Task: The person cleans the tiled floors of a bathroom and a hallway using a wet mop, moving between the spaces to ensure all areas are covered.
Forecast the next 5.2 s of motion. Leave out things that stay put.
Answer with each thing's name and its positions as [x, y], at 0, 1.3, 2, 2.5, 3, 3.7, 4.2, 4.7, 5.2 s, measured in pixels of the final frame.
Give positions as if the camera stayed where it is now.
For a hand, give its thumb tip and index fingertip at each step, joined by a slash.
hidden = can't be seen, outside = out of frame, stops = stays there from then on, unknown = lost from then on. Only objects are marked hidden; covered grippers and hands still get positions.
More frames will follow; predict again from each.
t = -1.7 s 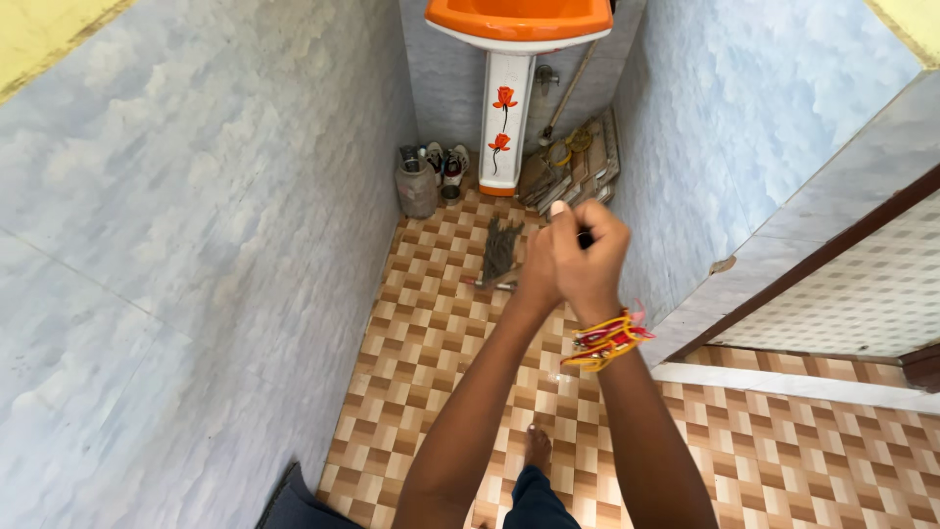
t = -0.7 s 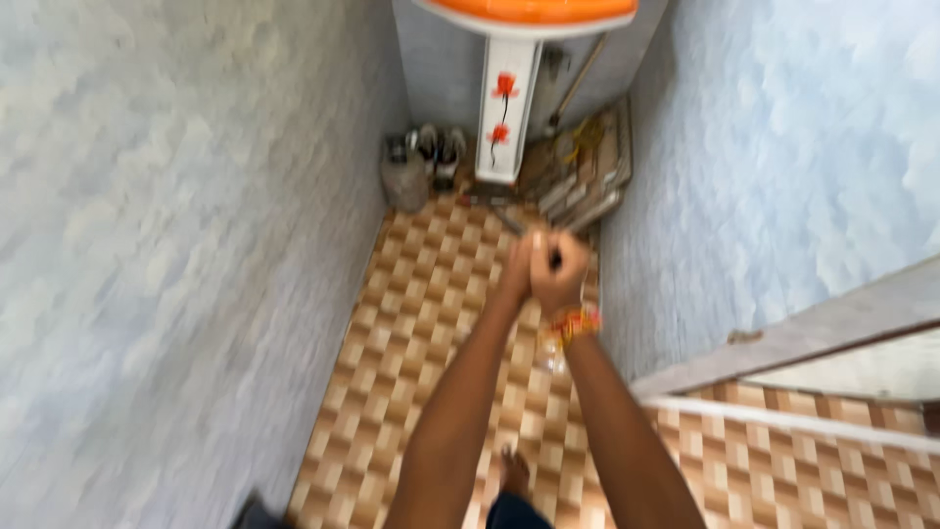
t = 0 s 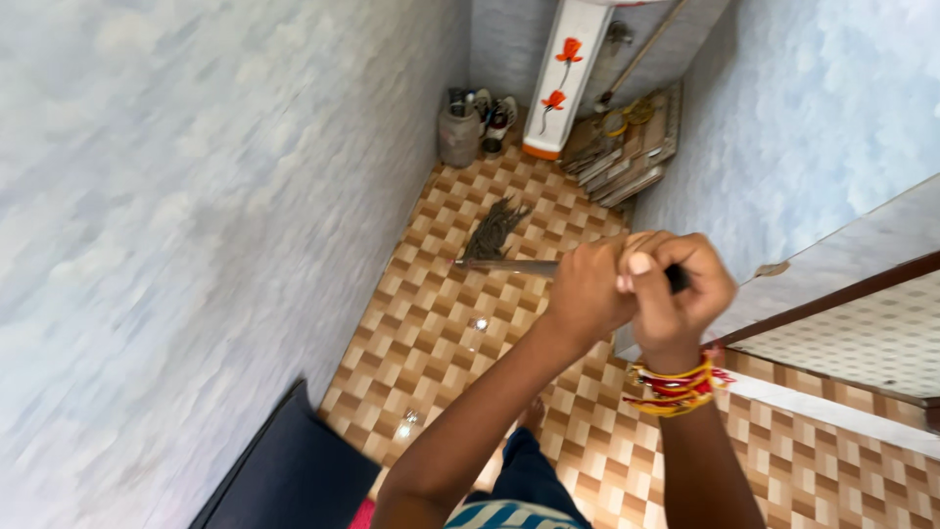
grey string mop with metal handle: [521, 266] [479, 206] [545, 279] [553, 184] [545, 175] [535, 255] [564, 177] [587, 178] [566, 267]
left hand: [649, 268]/[637, 253] [535, 256]/[526, 252] [699, 284]/[675, 267] [611, 240]/[593, 235] [541, 214]/[550, 207] [629, 270]/[617, 270] [667, 209]/[639, 202] [681, 192]/[651, 189] [679, 259]/[656, 254]
right hand: [640, 252]/[652, 272] [515, 253]/[527, 266] [716, 224]/[715, 256] [592, 239]/[598, 246] [541, 200]/[552, 216] [606, 243]/[613, 278] [658, 139]/[665, 167] [691, 122]/[695, 147] [679, 212]/[685, 246]

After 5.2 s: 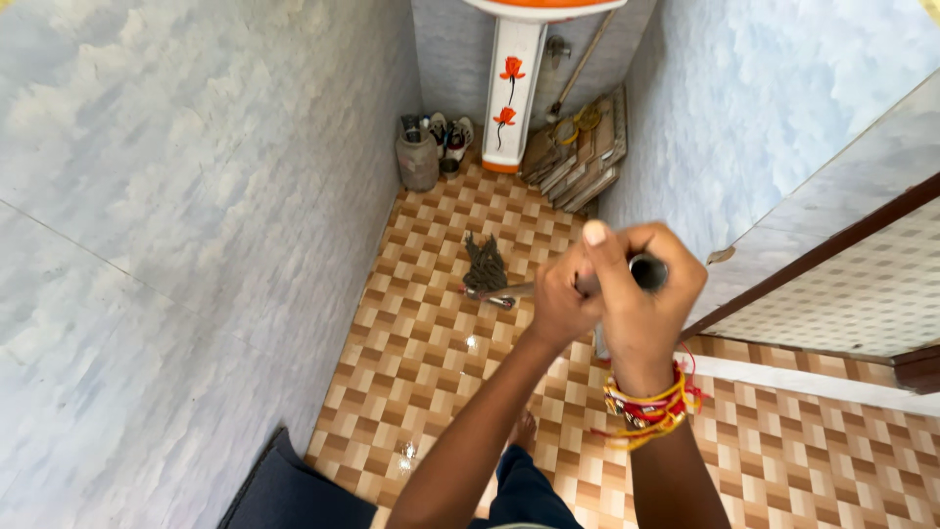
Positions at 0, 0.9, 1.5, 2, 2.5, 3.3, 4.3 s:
grey string mop with metal handle: [510, 291] [524, 151] [504, 196] [494, 304] [515, 242] [520, 192] [631, 519]
left hand: [617, 271]/[596, 267] [555, 214]/[549, 198] [537, 233]/[532, 215] [578, 324]/[567, 334] [585, 282]/[573, 282] [537, 238]/[529, 240] outside
right hand: [598, 231]/[610, 261] [541, 190]/[544, 193] [518, 211]/[526, 227] [545, 317]/[556, 344] [554, 271]/[567, 291] [514, 226]/[523, 237] outside

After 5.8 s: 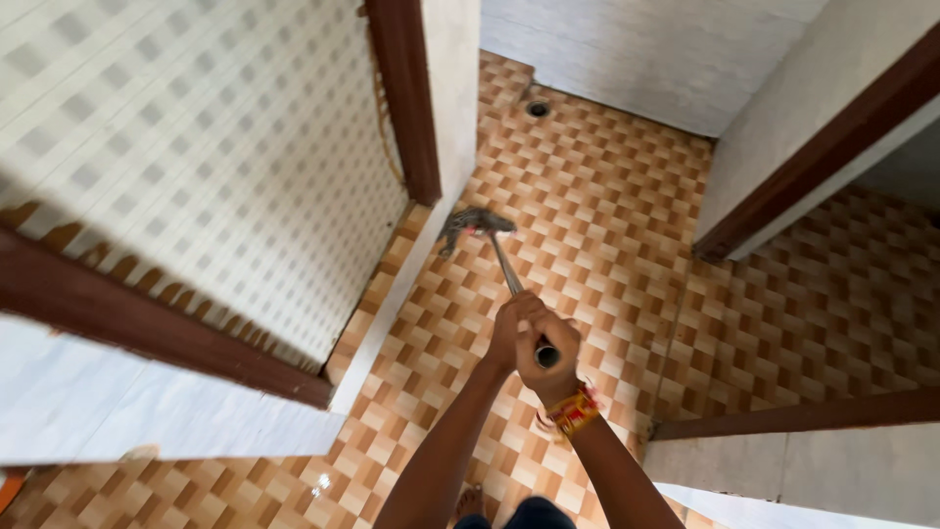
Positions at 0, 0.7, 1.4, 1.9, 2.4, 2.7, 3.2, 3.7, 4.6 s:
grey string mop with metal handle: [505, 266] [577, 139] [700, 96] [671, 111] [683, 167] [719, 190] [741, 133] [759, 75] [769, 134]
left hand: [549, 326]/[535, 325] [603, 189]/[600, 189] [764, 187]/[739, 179] [681, 185]/[661, 186] [774, 254]/[740, 241] [773, 280]/[749, 281] [750, 204]/[731, 211] [754, 155]/[736, 160] [815, 220]/[780, 210]
right hand: [523, 324]/[535, 340] [599, 188]/[602, 192] [780, 118]/[770, 140] [661, 142]/[661, 150] [780, 180]/[783, 199] [752, 221]/[763, 234] [751, 136]/[758, 140] [755, 58]/[768, 65] [834, 147]/[846, 164]

